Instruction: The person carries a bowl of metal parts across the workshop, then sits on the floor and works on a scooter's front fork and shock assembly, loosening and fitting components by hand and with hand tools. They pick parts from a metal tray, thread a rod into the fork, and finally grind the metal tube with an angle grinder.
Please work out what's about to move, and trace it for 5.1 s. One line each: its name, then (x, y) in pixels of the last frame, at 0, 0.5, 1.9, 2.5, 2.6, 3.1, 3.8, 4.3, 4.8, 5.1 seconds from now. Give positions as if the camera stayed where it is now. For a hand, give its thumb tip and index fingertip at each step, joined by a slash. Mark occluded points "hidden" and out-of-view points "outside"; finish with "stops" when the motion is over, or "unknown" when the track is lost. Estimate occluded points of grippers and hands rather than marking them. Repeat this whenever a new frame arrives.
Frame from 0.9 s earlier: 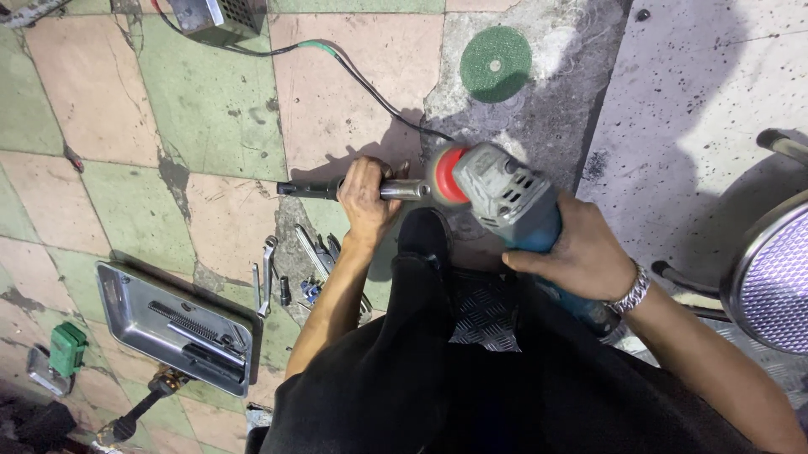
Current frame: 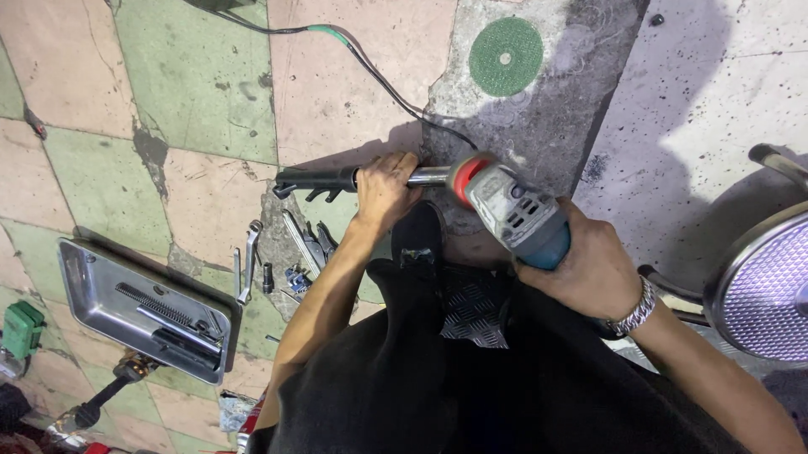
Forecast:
blue angle grinder with red pad: (532, 230) (532, 228) (571, 176) (627, 127) (633, 117) (643, 52) (627, 60) (611, 37) stops
black and chrome fork shock tube: (364, 178) (363, 177) (373, 166) (374, 164) (374, 164) (374, 164) (365, 163) outside hidden hidden
left hand: (417, 180)/(413, 163) (417, 177)/(414, 164) (430, 157)/(423, 136) (556, 238)/(583, 189) (568, 225)/(592, 171) (554, 118)/(572, 70) (399, 178)/(389, 150) (130, 229)/(142, 219) unknown
right hand: (521, 265)/(555, 205) (519, 261)/(556, 201) (551, 187)/(558, 164) (638, 117)/(603, 108) (649, 111)/(613, 101) (598, 86)/(580, 109) (594, 91)/(580, 133) (551, 242)/(579, 229) unknown

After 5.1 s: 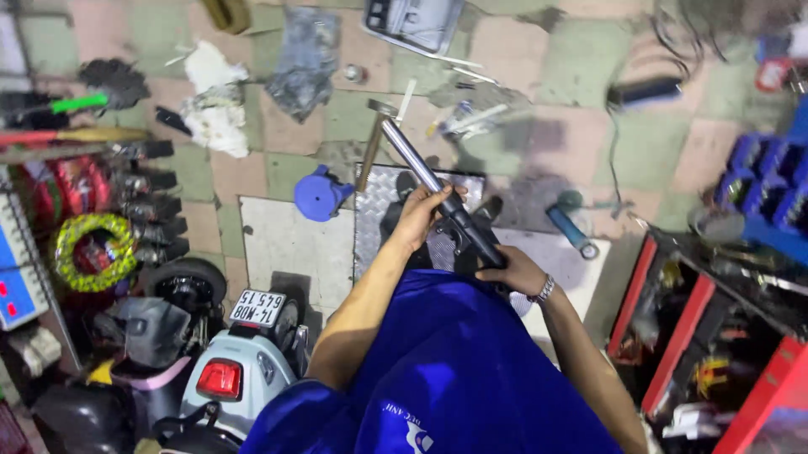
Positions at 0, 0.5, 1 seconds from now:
black and chrome fork shock tube: (446, 202) (254, 137) (126, 34)
left hand: (449, 186)/(453, 186) (275, 174)/(257, 146) (193, 100)/(192, 83)
right hand: (476, 279)/(481, 269) (302, 193)/(316, 202) (165, 97)/(183, 126)

